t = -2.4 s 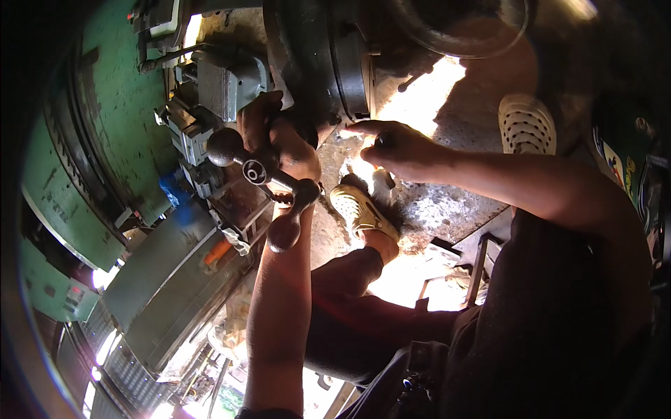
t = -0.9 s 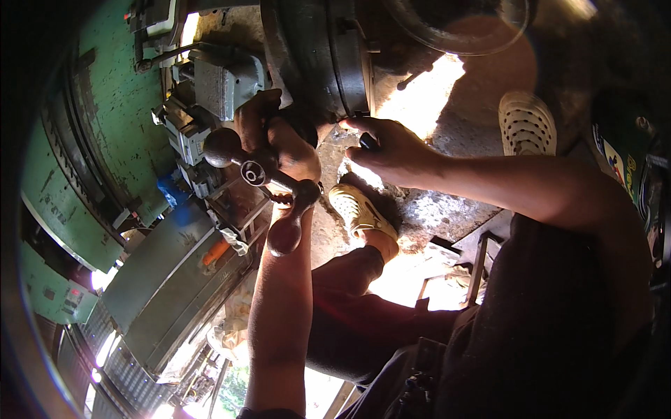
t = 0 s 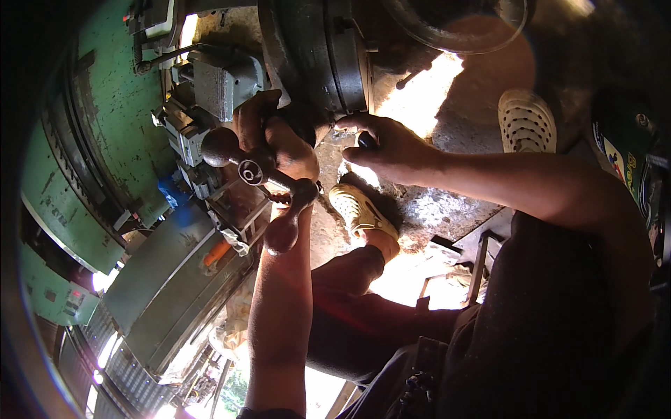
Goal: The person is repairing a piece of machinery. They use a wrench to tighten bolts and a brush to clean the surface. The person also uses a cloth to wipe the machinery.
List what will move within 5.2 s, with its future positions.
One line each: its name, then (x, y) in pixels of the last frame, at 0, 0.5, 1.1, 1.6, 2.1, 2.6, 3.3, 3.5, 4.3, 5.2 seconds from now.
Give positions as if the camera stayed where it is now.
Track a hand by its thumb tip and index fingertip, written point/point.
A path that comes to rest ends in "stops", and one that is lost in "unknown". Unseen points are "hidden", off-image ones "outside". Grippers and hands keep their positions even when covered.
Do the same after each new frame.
paintbrush with yellow and black handle: (366, 140) (367, 144) (376, 151) (372, 149) (375, 150) (374, 151) (411, 136) (422, 138) (416, 167) (417, 158)
left hand: (267, 119)/(272, 97) (267, 120)/(273, 96) (268, 122)/(272, 103) (268, 124)/(273, 101) (267, 121)/(273, 100) (267, 124)/(273, 102) (266, 124)/(272, 100) (264, 121)/(269, 99) (262, 117)/(270, 98) (252, 101)/(259, 90)
right hand: (348, 156)/(339, 129) (349, 163)/(333, 140) (362, 158)/(331, 121) (363, 160)/(337, 120) (358, 155)/(334, 118) (356, 160)/(332, 126) (393, 151)/(394, 149) (408, 151)/(417, 158) (412, 177)/(411, 169) (409, 170)/(417, 163)

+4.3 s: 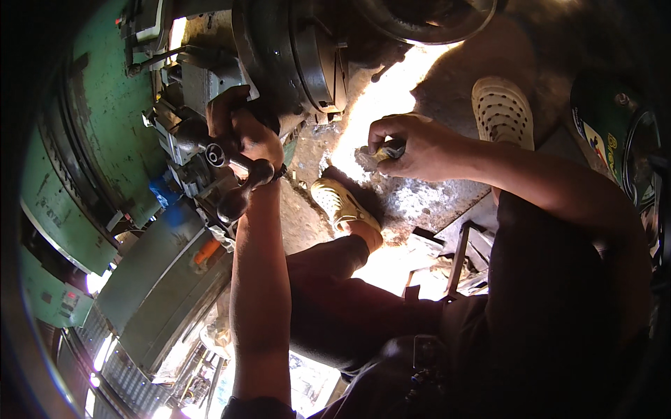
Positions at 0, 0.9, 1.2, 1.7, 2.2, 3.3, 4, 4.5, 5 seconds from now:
paintbrush with yellow and black handle: (386, 152) (385, 143) (387, 144) (376, 124) outside outside outside outside outside
left hand: (238, 111)/(246, 93) (228, 96)/(235, 86) (227, 103)/(232, 90) (230, 117)/(231, 97) (234, 116)/(238, 96) (241, 121)/(240, 103) stops
right hand: (382, 162)/(381, 154) (377, 155)/(385, 147) (381, 156)/(388, 148) (369, 143)/(370, 137) unknown

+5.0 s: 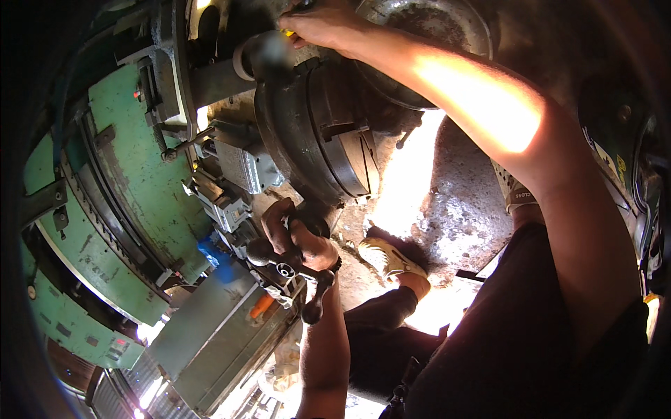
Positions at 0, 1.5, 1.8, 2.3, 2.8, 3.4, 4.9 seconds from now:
paintbrush with yellow and black handle: (287, 31) (270, 29) (248, 40) (247, 49) (218, 34) (227, 26) (320, 222)
left hand: (294, 223)/(288, 201) (297, 226)/(290, 206) (295, 224)/(289, 202) (303, 220)/(293, 201) (313, 213)/(294, 192) (319, 210)/(295, 188) (343, 229)/(263, 196)
right hand: (286, 12)/(290, 20) (278, 16)/(286, 25) (237, 20)/(259, 31) (237, 49)/(245, 47) (202, 25)/(208, 14) (216, 31)/(230, 17) (328, 224)/(313, 225)

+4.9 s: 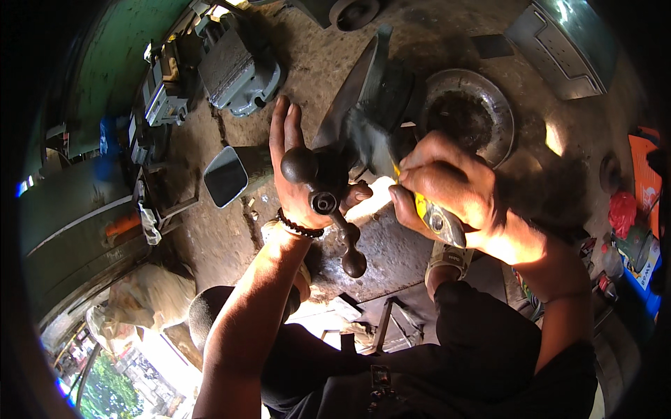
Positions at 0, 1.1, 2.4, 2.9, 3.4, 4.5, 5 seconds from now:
paintbrush with yellow and black handle: (407, 184) (421, 118) (455, 91) (429, 147) (447, 6) (338, 27) outside
left hand: (377, 201)/(308, 113) (381, 202)/(330, 134) (378, 200)/(302, 104) (377, 199)/(298, 105) (369, 194)/(295, 107) (383, 185)/(301, 102) (381, 182)/(306, 104)
right hand: (400, 190)/(409, 183) (399, 108)/(418, 109) (448, 100)/(459, 86) (422, 142)/(435, 142) outside/(449, 5) (324, 1)/(345, 6) outside

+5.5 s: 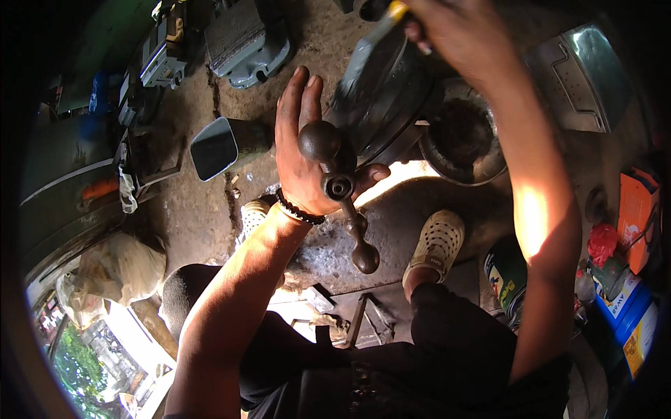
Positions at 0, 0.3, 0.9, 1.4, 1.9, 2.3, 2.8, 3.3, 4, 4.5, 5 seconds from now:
paintbrush with yellow and black handle: (386, 23) (405, 14) (369, 0) outside (396, 11) (363, 13) (376, 24) (391, 15) (386, 24) (384, 15) (395, 2)
left hand: (392, 174)/(329, 87) (391, 177)/(323, 78) (394, 173)/(323, 77) (394, 173)/(326, 80) (393, 170)/(328, 77) (393, 174)/(325, 79) (392, 171)/(323, 79) (394, 175)/(317, 79) (394, 168)/(324, 76) stops
right hand: outside/(408, 4) outside outside outside outside (344, 15)/(359, 0) (359, 26)/(382, 17) (367, 20)/(389, 16) (375, 27)/(394, 28) outside outside

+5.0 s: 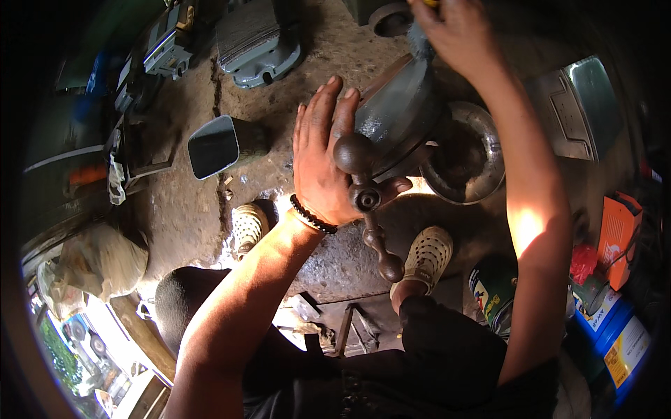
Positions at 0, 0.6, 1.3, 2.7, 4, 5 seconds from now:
paintbrush with yellow and black handle: (423, 26) (449, 57) (473, 45) (494, 78) hidden (489, 88)
left hand: (405, 187)/(353, 90) (398, 186)/(347, 106) (373, 171)/(316, 88) (365, 163)/(359, 95) (379, 187)/(408, 134) (363, 198)/(395, 150)
right hand: (422, 1)/outside (453, 29)/(452, 41) (490, 26)/(487, 34) (561, 106)/(547, 103) (556, 113)/(540, 109) (557, 117)/(542, 113)

